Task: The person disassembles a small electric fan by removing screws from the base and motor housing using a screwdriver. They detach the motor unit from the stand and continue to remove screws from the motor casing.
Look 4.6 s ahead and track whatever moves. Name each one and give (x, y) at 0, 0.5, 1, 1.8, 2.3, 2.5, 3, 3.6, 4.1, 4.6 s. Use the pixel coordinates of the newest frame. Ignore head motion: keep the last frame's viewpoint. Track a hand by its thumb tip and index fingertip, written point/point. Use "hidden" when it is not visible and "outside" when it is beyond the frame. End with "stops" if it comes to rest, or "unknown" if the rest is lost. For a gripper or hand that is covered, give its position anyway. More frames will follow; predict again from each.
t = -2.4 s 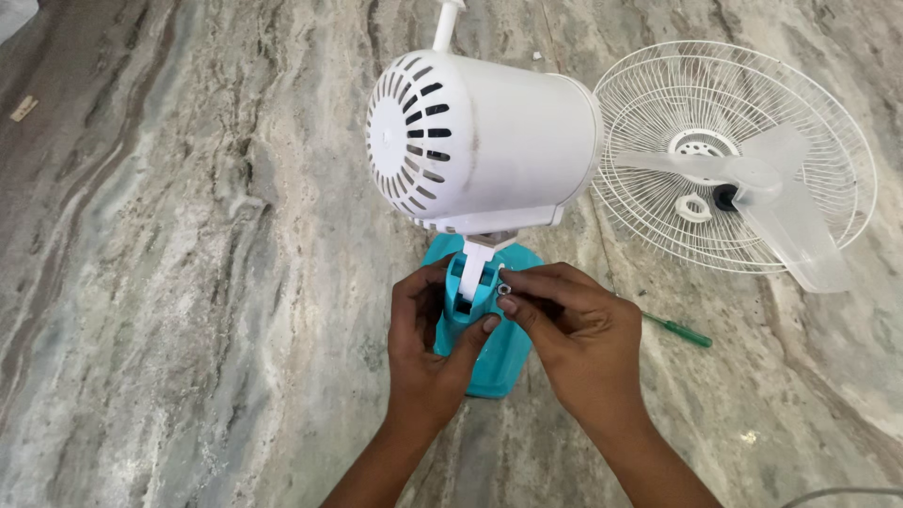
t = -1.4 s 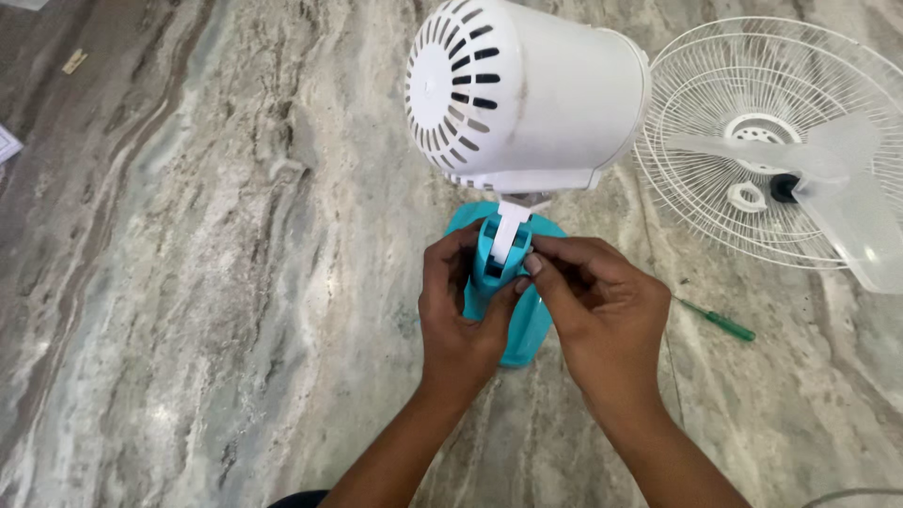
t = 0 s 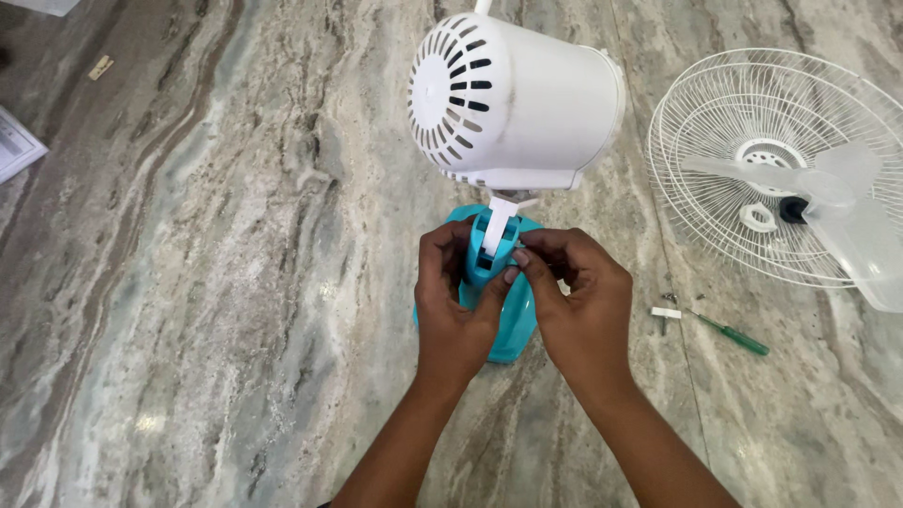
teal table fan with white motor: (501, 198) (502, 199) (503, 201) (483, 192) (530, 206) (517, 207) (516, 228) (500, 246) (500, 248) (487, 273)
small metal nut: (518, 248) (519, 245) hidden hidden (476, 245) stops
left hand: (512, 268)/(474, 230) (511, 270)/(475, 229) (507, 274)/(475, 226) (474, 258)/(446, 206) (492, 268)/(481, 211) (482, 254)/(474, 199) (475, 241)/(500, 227) (532, 298)/(497, 246) (521, 294)/(487, 252) (511, 303)/(477, 277)
right hand: (519, 254)/(522, 242) (522, 250)/(525, 237) (519, 254)/(528, 256) (605, 175)/(705, 144) (612, 201)/(639, 154) (591, 193)/(620, 143) (574, 181)/(649, 116) (544, 196)/(601, 115) (547, 217)/(604, 158) (543, 246)/(555, 204)

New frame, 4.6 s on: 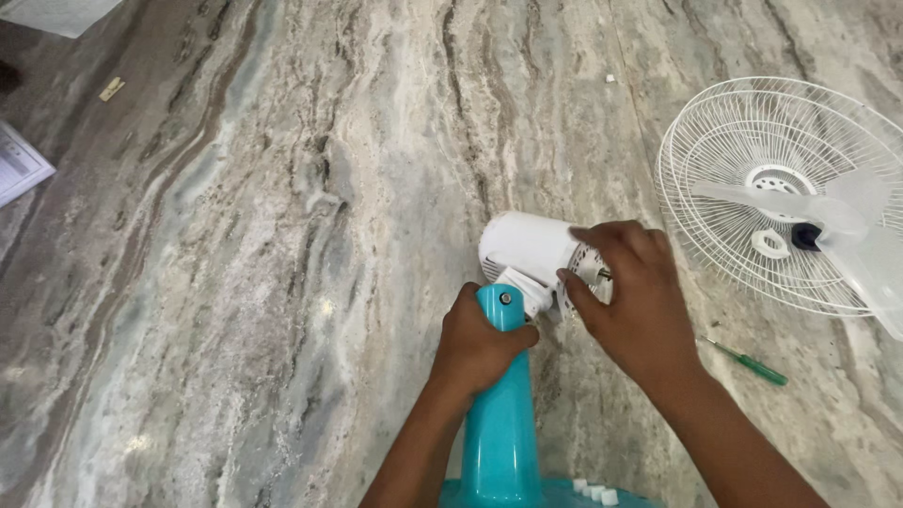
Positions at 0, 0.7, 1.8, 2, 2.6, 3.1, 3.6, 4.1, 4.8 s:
teal table fan with white motor: (511, 303) (520, 302) (549, 285) (530, 269) (507, 280) (495, 281) (482, 290) (486, 278) (548, 249)
small metal nut: (505, 298) (505, 298) (505, 298) (505, 298) (505, 298) (505, 298) (492, 284) (477, 273) hidden
left hand: (535, 334)/(498, 305) (542, 335)/(510, 304) (575, 347)/(538, 246) (565, 322)/(514, 228) (529, 304)/(478, 261) (523, 301)/(471, 259) (523, 302)/(471, 259) (510, 292)/(449, 242) (555, 290)/(495, 252)
right hand: (569, 278)/(581, 236) (570, 243)/(608, 257) (617, 235)/(609, 100) (588, 231)/(584, 72) (559, 207)/(583, 161) (537, 292)/(529, 269) (520, 301)/(499, 291) (591, 305)/(595, 294) (754, 376)/(760, 370)

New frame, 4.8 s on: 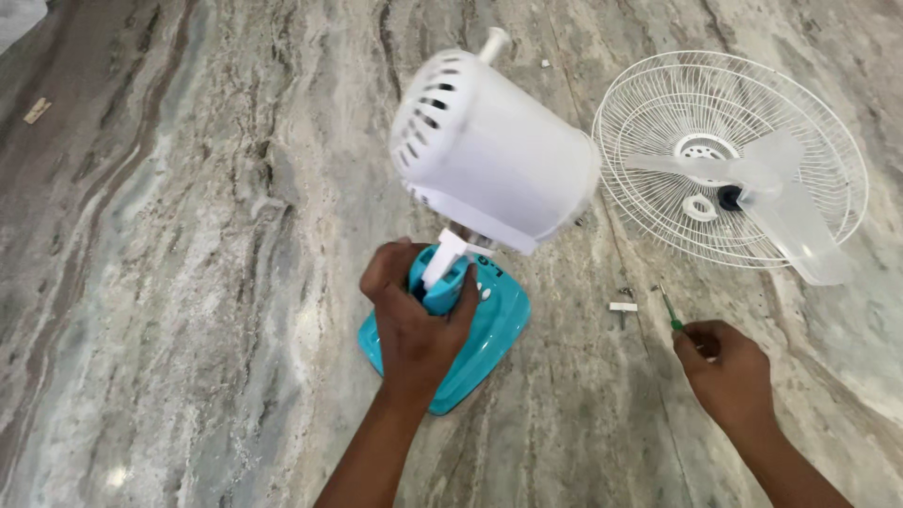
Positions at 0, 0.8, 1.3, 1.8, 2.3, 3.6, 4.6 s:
teal table fan with white motor: (459, 237) (474, 247) (471, 242) (415, 238) (413, 257) (444, 260) (422, 269)
green screwdriver: (674, 322) (561, 324) (560, 326) (576, 308) (570, 311) (530, 274) (557, 290)
left hand: (473, 275)/(404, 245) (495, 303)/(436, 269) (490, 300)/(438, 263) (471, 297)/(390, 280) (508, 301)/(477, 290) (531, 292)/(507, 297) (528, 303)/(499, 275)
right hand: (679, 337)/(686, 331) (575, 339)/(560, 312) (567, 340)/(553, 313) (583, 319)/(569, 296) (561, 323)/(559, 303) (559, 332)/(542, 280) (570, 305)/(561, 305)

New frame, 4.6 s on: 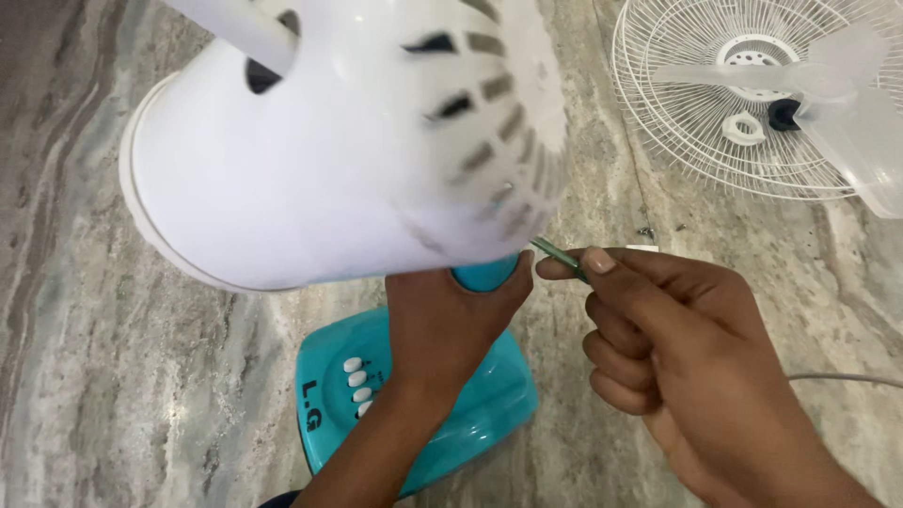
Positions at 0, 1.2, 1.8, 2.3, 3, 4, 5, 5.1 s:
teal table fan with white motor: (395, 226) (362, 216) (358, 217) (368, 224) (360, 219) (352, 215) (363, 215) (357, 229)
green screwdriver: (562, 257) (537, 270) (562, 276) (558, 284) (540, 304) (518, 290) (537, 311) (514, 318)
left hand: (529, 267)/(494, 231) (502, 270)/(475, 234) (495, 269)/(469, 234) (500, 268)/(475, 230) (500, 267)/(477, 229) (496, 254)/(462, 214) (485, 274)/(462, 232) (475, 277)/(453, 233)
right hand: (581, 273)/(571, 269) (539, 294)/(556, 257) (555, 300)/(551, 263) (550, 302)/(547, 298) (560, 284)/(498, 344) (546, 297)/(503, 314) (565, 292)/(527, 362) (545, 305)/(524, 381)

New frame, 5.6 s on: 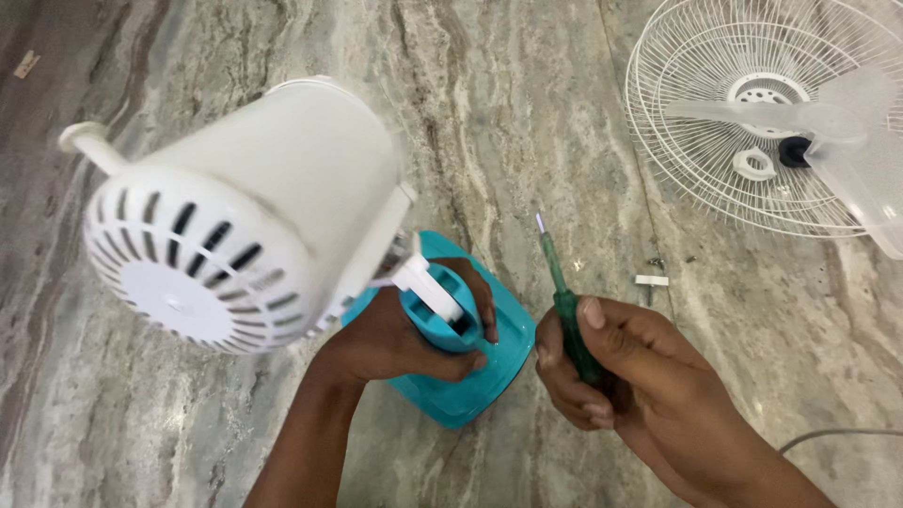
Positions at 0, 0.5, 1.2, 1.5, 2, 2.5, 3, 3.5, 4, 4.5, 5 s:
teal table fan with white motor: (374, 268) (372, 218) (416, 194) (405, 196) (466, 204) (447, 184) (472, 188) (476, 186) (477, 190) (480, 188) (487, 190)
green screwdriver: (566, 302) (584, 277) (554, 299) (551, 300) (555, 313) (561, 307) (560, 308) (559, 306) (560, 306) (515, 286) (562, 310)
left hand: (477, 368)/(482, 323) (489, 276)/(397, 205) (464, 293)/(449, 226) (454, 265)/(373, 242) (464, 275)/(406, 220) (457, 256)/(390, 207) (478, 262)/(419, 210) (481, 263)/(421, 211) (486, 264)/(425, 212) (488, 265)/(429, 210) (496, 266)/(435, 211)
right hand: (590, 296)/(551, 363) (590, 289)/(552, 288) (549, 315)/(536, 284) (549, 318)/(534, 289) (549, 330)/(542, 296) (552, 329)/(553, 278) (564, 329)/(553, 277) (562, 330)/(556, 277) (563, 332)/(558, 277) (602, 364)/(548, 286) (573, 331)/(567, 280)

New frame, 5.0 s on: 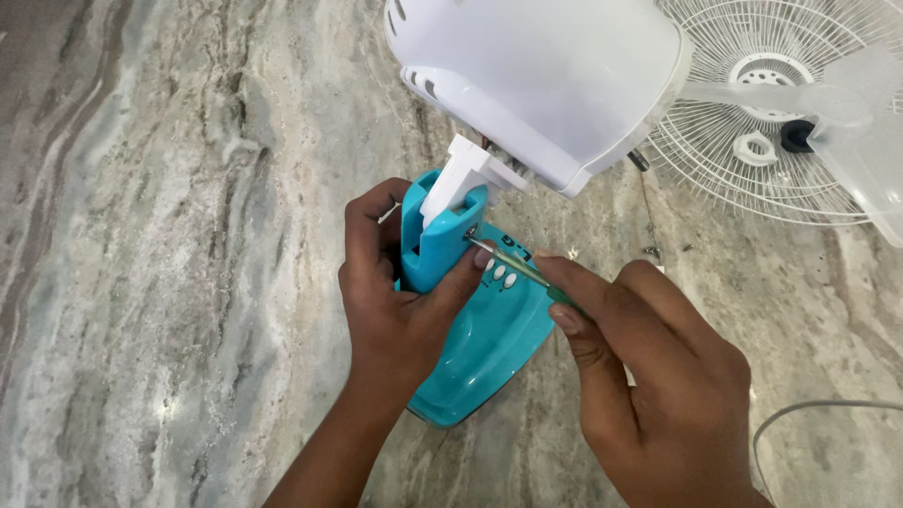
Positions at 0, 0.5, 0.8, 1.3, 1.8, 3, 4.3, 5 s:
teal table fan with white motor: (474, 167) (469, 167) (470, 166) (476, 165) (473, 163) (398, 171) (489, 204) (659, 306)
green screwdriver: (550, 291) (557, 292) (551, 298) (550, 297) (545, 299) (557, 271) (768, 68) outside
left hand: (484, 246)/(420, 189) (481, 253)/(413, 193) (483, 254)/(414, 192) (489, 253)/(420, 193) (483, 252)/(420, 192) (410, 225)/(300, 173) (471, 216)/(386, 172) (630, 300)/(591, 231)
right hand: (561, 312)/(555, 258) (580, 313)/(567, 298) (579, 309)/(552, 298) (582, 303)/(545, 297) (556, 316)/(541, 289) (582, 321)/(537, 305) (525, 273)/(705, 98) (770, 463)/outside

